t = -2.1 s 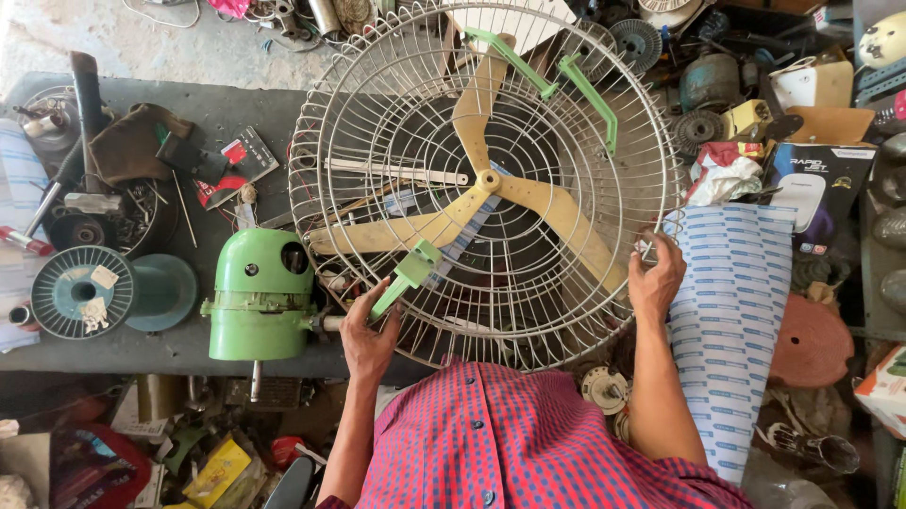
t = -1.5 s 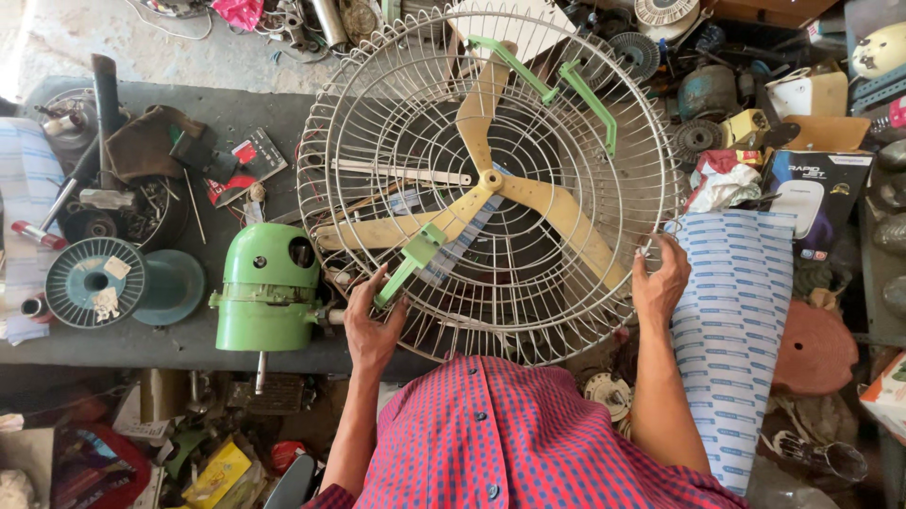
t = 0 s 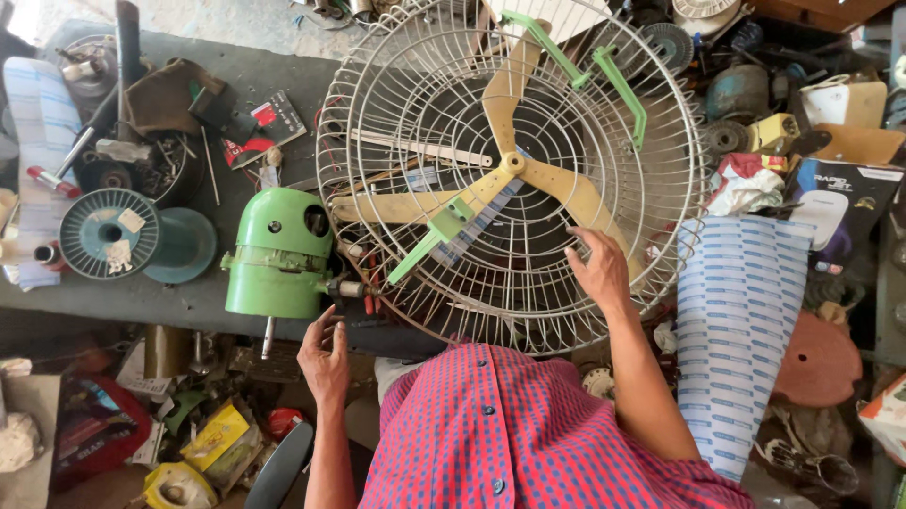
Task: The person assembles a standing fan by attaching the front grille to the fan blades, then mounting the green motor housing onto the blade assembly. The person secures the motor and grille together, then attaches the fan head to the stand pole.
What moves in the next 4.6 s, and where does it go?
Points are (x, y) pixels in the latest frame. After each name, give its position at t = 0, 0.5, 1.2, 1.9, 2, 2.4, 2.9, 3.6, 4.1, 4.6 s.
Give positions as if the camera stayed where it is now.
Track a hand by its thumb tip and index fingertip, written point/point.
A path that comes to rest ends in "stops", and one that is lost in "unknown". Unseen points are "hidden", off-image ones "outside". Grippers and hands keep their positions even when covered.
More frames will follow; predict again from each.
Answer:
green support bracket: (549, 45) (549, 45) (549, 45) (549, 45) (549, 45) (549, 45) (528, 26) (528, 9) (382, 101) (212, 50)
left hand: (340, 325)/(331, 306) (336, 325)/(328, 308) (341, 300)/(334, 285) (360, 272)/(340, 246) (367, 263)/(343, 235) (401, 246)/(351, 213) (399, 248)/(354, 218) (400, 240)/(355, 205) (403, 138)/(397, 127) (246, 93)/(241, 99)
right hand: (568, 249)/(573, 228) (555, 197)/(582, 179) (581, 184)/(589, 181) (568, 194)/(579, 188) (571, 195)/(586, 186) (575, 115)/(587, 99) (546, 66)/(550, 48) (554, 55)/(557, 38) (406, 141)/(401, 122) (501, 143)/(503, 129)

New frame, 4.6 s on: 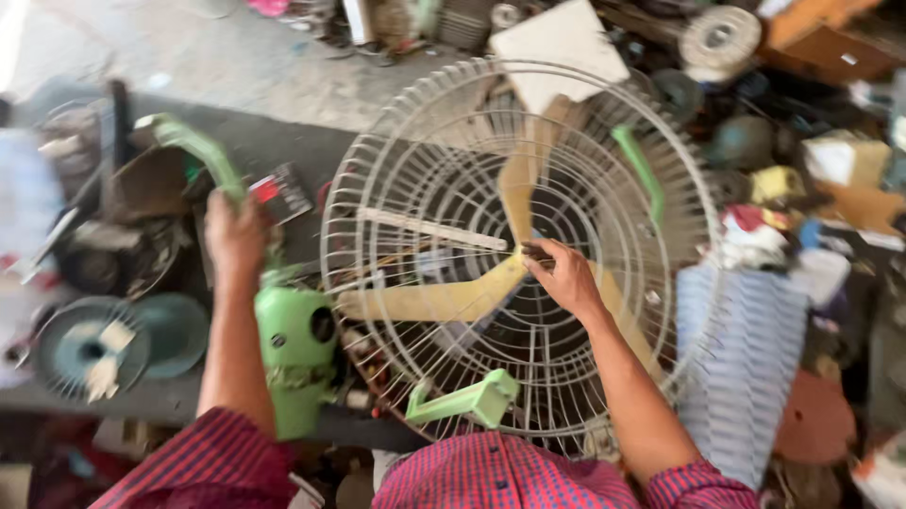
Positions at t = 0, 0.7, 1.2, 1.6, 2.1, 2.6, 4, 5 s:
green support bracket: (215, 163) (288, 208) (291, 208) (295, 209) (299, 214) (290, 217) stops
green support bracket: (644, 173) (641, 175) (637, 177) (636, 176) (647, 190) (445, 207) (264, 259) (264, 259)
green fan motor housing: (297, 361) (297, 361) (297, 361) (297, 361) (297, 361) (297, 361) (297, 361) (287, 345)
left hand: (251, 199)/(245, 203) (286, 242)/(275, 212) (292, 238)/(274, 216) (298, 249)/(284, 225) (296, 243)/(284, 222) (423, 275)/(384, 209) (194, 322)/(166, 301) (239, 408)/(236, 391)
right hand: (525, 259)/(526, 240) (658, 222)/(669, 214) (651, 220)/(651, 239) (649, 215)/(650, 230) (668, 230)/(678, 236) (529, 246)/(523, 240) (563, 340)/(563, 322) (436, 449)/(431, 421)

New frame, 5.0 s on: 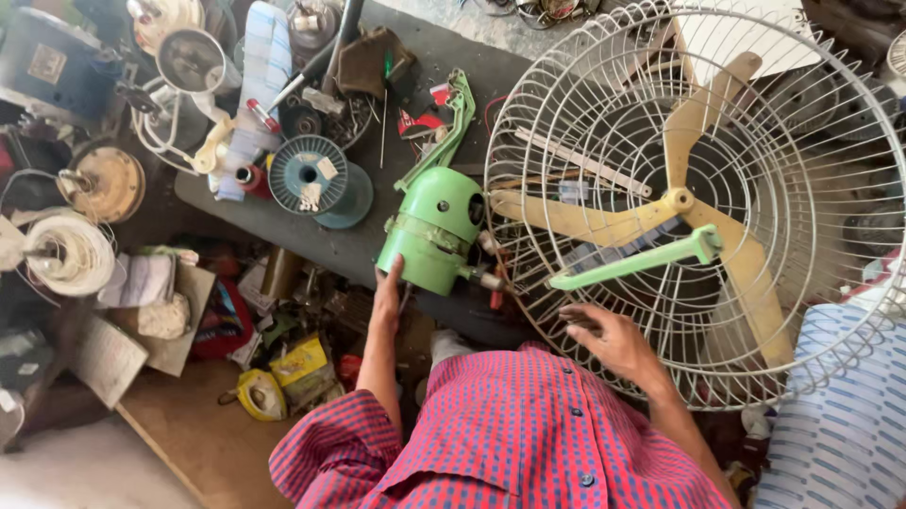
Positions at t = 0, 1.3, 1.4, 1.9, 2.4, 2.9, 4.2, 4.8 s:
green fan motor housing: (432, 232) (429, 250) (429, 249) (426, 248) (430, 251) (429, 254) (411, 266) (463, 229)
left hand: (397, 259)/(386, 255) (370, 249)/(386, 260) (368, 242)/(396, 263) (366, 234)/(395, 258) (369, 232)/(373, 243) (397, 200)/(410, 218) (367, 222)/(380, 209) (407, 179)/(423, 154)
right hand: (568, 329)/(564, 311) (432, 291)/(439, 294) (435, 289)/(436, 294) (442, 279)/(438, 294) (449, 285)/(454, 294) (441, 289)/(447, 311) (425, 308)/(454, 305) (470, 309)/(510, 289)

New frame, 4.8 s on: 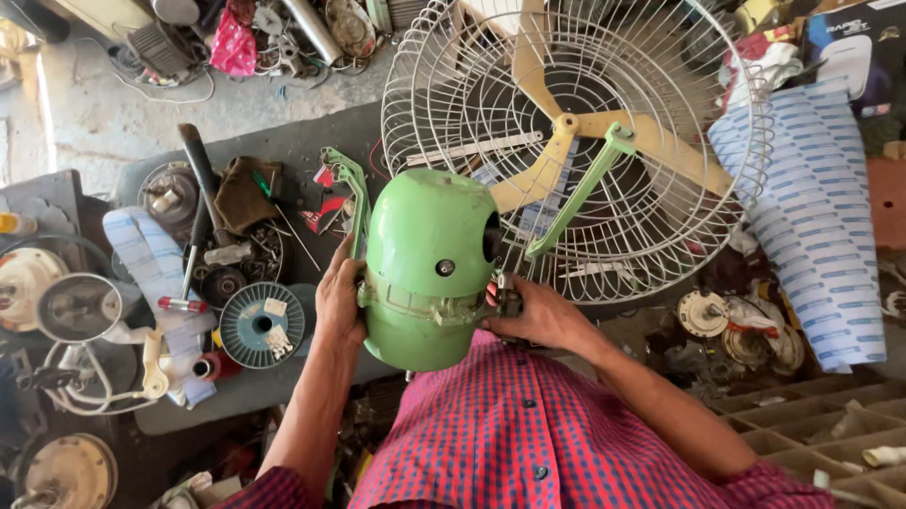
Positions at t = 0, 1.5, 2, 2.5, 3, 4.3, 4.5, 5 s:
green fan motor housing: (428, 269) (397, 339) (391, 345) (410, 329) (400, 336) (388, 328) stops
grey power cord: hidden (513, 319) (513, 319) (513, 319) (513, 319) (554, 337) (561, 332) (599, 370)
left hand: (357, 264)/(354, 235) (346, 342)/(359, 344) (346, 343)/(353, 343) (494, 336)/(493, 308) (498, 346)/(501, 325) (498, 360)/(502, 354) (501, 358)/(504, 351) (504, 353)/(505, 350)
right hand: (489, 327)/(505, 287) (448, 354)/(460, 326) (533, 320)/(528, 324) (686, 279)/(721, 269) (634, 284)/(661, 240) (660, 321)/(671, 312) (616, 294)/(632, 285) (723, 401)/(714, 398)

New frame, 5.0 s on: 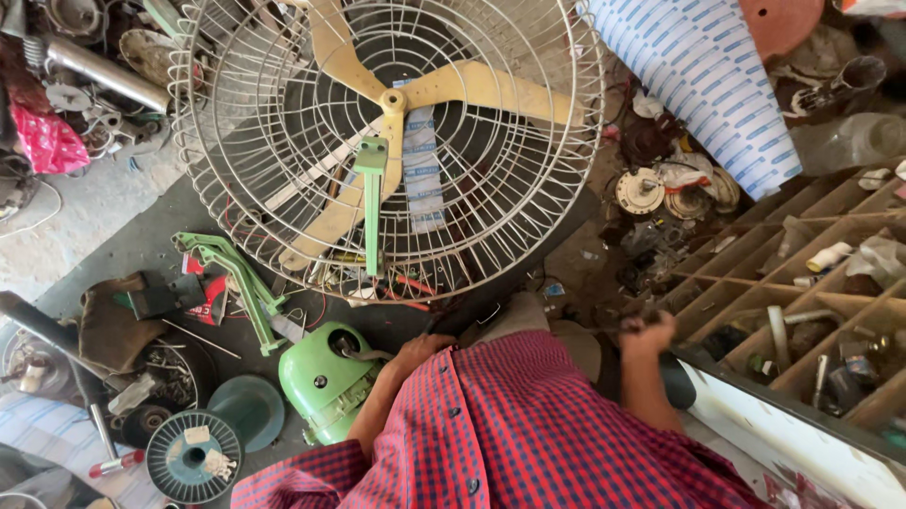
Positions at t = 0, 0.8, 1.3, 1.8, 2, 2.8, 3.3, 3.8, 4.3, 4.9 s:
grey power cord: (545, 322) (626, 349) (618, 336) (520, 302) (511, 304) (490, 332) (491, 301) (495, 327) (474, 310) (527, 330)
left hand: (452, 350)/(455, 342) (451, 356)/(450, 345) (449, 358)/(452, 345) (470, 358)/(467, 319) (469, 349)/(472, 334) (460, 371)/(475, 360) (500, 370)/(516, 336) (488, 368)/(506, 341) (457, 363)/(467, 331) (461, 393)/(498, 339)
right hand: (665, 300)/(656, 300) (778, 330)/(783, 295) (666, 267)/(739, 252) (460, 344)/(462, 338) (452, 341)/(449, 339) (573, 262)/(566, 252) (502, 261)/(496, 246) (544, 254)/(539, 234) (471, 347)/(463, 336) (695, 275)/(715, 266)

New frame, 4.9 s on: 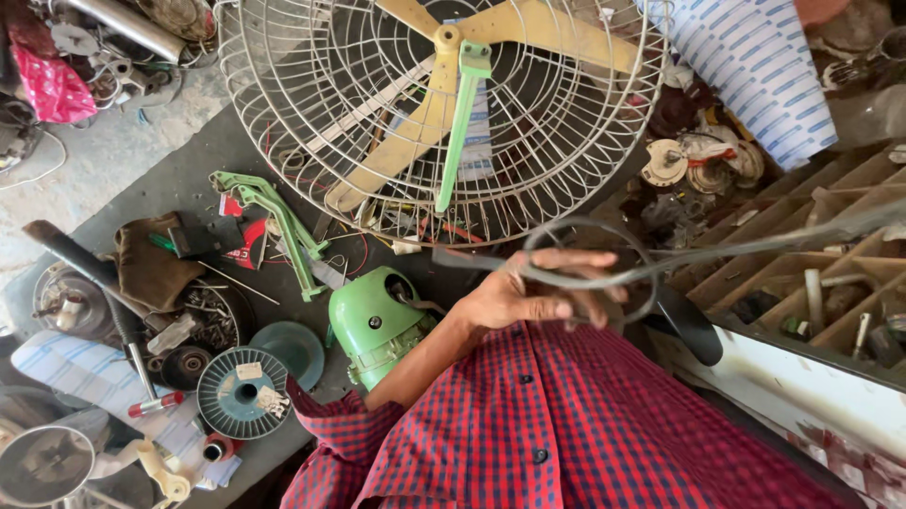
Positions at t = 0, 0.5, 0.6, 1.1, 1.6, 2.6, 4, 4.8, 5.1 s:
green fan motor housing: (379, 327) (379, 327) (379, 327) (391, 340) (398, 338) (414, 336) (548, 153) outside outside
grey power cord: (602, 271) (673, 203) (667, 186) hidden hidden hidden hidden (702, 27) (702, 27)
left hand: (573, 311)/(611, 258) (557, 336)/(591, 269) (517, 310)/(529, 250) (364, 360)/(334, 362) (352, 363)/(367, 357) (367, 367)/(372, 355) (468, 282)/(370, 149) outside outside
right hand: (768, 225)/(786, 216) (785, 215)/(809, 207) (775, 212)/(799, 205) (689, 238)/(711, 222) (429, 299)/(433, 278) (429, 286)/(438, 305) (636, 145)/(625, 102) outside outside

